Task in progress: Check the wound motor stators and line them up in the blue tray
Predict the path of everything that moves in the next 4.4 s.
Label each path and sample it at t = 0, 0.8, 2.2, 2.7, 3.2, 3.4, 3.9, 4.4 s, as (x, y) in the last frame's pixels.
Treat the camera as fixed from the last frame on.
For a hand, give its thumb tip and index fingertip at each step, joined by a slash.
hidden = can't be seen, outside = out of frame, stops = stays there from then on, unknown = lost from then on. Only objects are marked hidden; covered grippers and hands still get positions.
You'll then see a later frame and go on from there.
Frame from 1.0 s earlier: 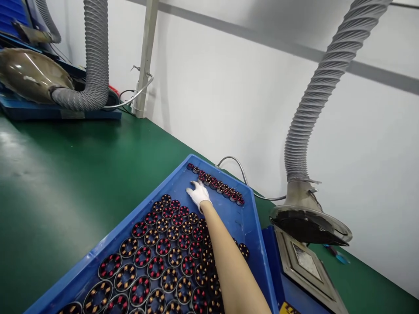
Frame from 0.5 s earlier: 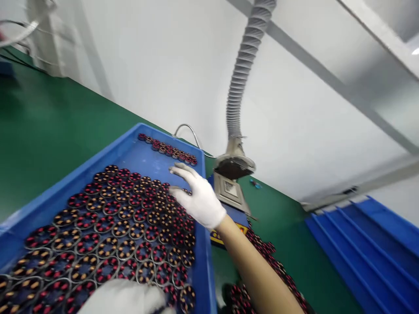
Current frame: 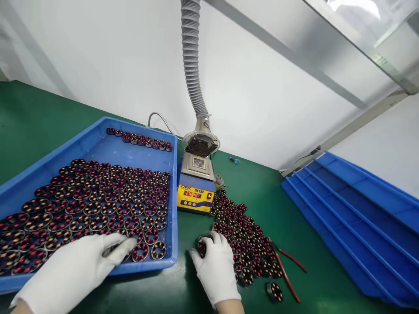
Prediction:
wound motor stator with red coils: (204, 246) (205, 266) (199, 281) (207, 264) (203, 274) (204, 267) (200, 274) hidden
left hand: (115, 247)/(130, 240) (194, 266)/(206, 253) (199, 280)/(197, 264) (204, 283)/(211, 263) (197, 271)/(209, 269) (196, 276)/(201, 246) (190, 260)/(197, 254) (203, 278)/(214, 280)
right hand: (196, 247)/(197, 243) (208, 263)/(193, 239) unknown

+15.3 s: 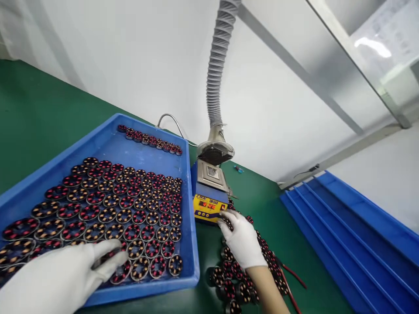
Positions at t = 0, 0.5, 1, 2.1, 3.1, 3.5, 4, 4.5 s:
wound motor stator with red coils: hidden (223, 246) (248, 311) (251, 308) (250, 313) (238, 301) (246, 307) (248, 308)
right hand: (220, 218)/(217, 212) (217, 247)/(215, 248) outside/(244, 296) (261, 303)/(240, 266) (259, 297)/(230, 276) (236, 275)/(217, 262) (253, 296)/(237, 273) (254, 294)/(232, 272)

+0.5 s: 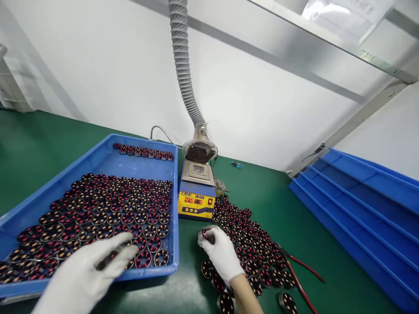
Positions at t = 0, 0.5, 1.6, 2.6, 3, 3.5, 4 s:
wound motor stator with red coils: (208, 236) (202, 280) (197, 272) stops
right hand: (202, 238)/(201, 239) (204, 298)/(198, 266) (204, 267)/(199, 243) (204, 262)/(186, 250) (199, 252)/(185, 244) (200, 262)/(195, 248) (202, 262)/(191, 248)

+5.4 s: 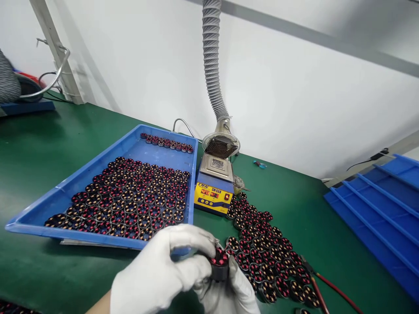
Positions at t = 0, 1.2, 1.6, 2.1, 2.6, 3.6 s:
wound motor stator with red coils: (219, 265) (220, 263) (215, 262) (214, 256) (208, 252) (208, 249)
left hand: (205, 259)/(213, 253) (213, 240)/(213, 223) (203, 220)/(199, 213) (207, 225)/(207, 216) (210, 236)/(208, 232) (197, 238)/(198, 232)
right hand: (228, 259)/(211, 242) (206, 260)/(230, 267) (206, 261)/(218, 265) (204, 253)/(217, 258) (201, 248)/(211, 251) (201, 254)/(211, 256)

